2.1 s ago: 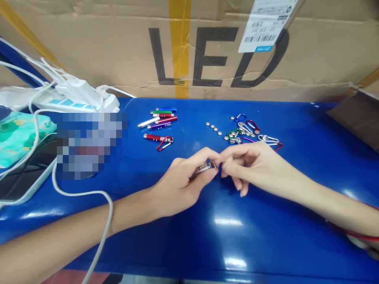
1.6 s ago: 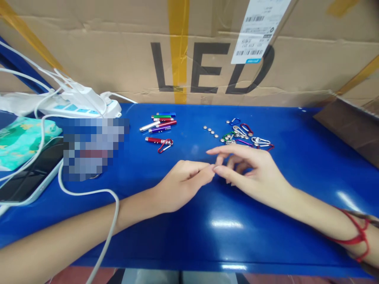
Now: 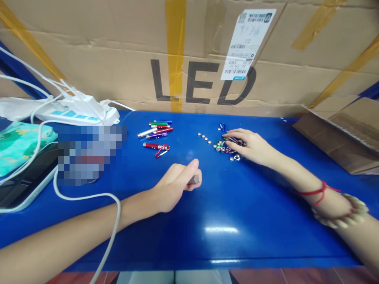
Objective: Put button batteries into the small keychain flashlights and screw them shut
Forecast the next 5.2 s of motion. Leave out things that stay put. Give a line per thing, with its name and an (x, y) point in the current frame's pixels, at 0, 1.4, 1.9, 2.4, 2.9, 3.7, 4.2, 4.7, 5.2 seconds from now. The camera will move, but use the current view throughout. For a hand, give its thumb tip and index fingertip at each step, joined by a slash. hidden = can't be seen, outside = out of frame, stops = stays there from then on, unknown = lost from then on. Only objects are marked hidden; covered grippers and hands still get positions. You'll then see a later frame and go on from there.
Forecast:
silver keychain flashlight: (194, 180) (205, 175) (204, 176) (204, 181) (208, 186) (206, 180) (205, 183) (206, 184) (207, 186)
dark flashlight end cap: hidden (212, 173) (214, 171) (214, 181) (214, 186) (214, 181) (213, 183) (212, 183) hidden
left hand: (201, 158)/(188, 189) (210, 176)/(211, 182) (211, 179)/(213, 176) (208, 182)/(212, 187) (207, 184)/(211, 189) (208, 181)/(213, 185) (203, 184)/(214, 174) (205, 184)/(215, 175) (206, 185)/(215, 179)
right hand: (226, 143)/(221, 137) (215, 172)/(212, 171) (212, 173)/(212, 173) (211, 184)/(216, 184) (208, 188)/(219, 192) (216, 183)/(215, 182) (210, 181)/(213, 183) (209, 184)/(214, 188) (208, 188)/(215, 193)

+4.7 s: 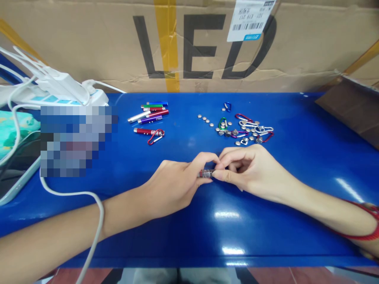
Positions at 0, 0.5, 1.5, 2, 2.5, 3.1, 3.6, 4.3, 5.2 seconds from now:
silver keychain flashlight: (205, 174) (207, 175) (201, 162) (199, 159) (204, 154) (209, 172) (207, 168) hidden (190, 176)
silver flashlight end cap: hidden hidden hidden hidden (223, 142) (224, 172) (218, 167) hidden hidden
left hand: (204, 173)/(216, 162) (205, 174)/(217, 167) (206, 163)/(208, 166) (205, 159)/(207, 164) (202, 156)/(207, 162) (209, 172)/(204, 181) (207, 171)/(210, 171) (213, 172)/(211, 177) (213, 193)/(219, 189)
right hand: (209, 174)/(215, 178) (207, 178)/(216, 183) (240, 125)/(236, 123) (224, 130)/(221, 132) (222, 140)/(224, 144) (220, 180)/(226, 172) (217, 177)/(219, 170) (196, 184)/(214, 167) (182, 173)/(190, 158)

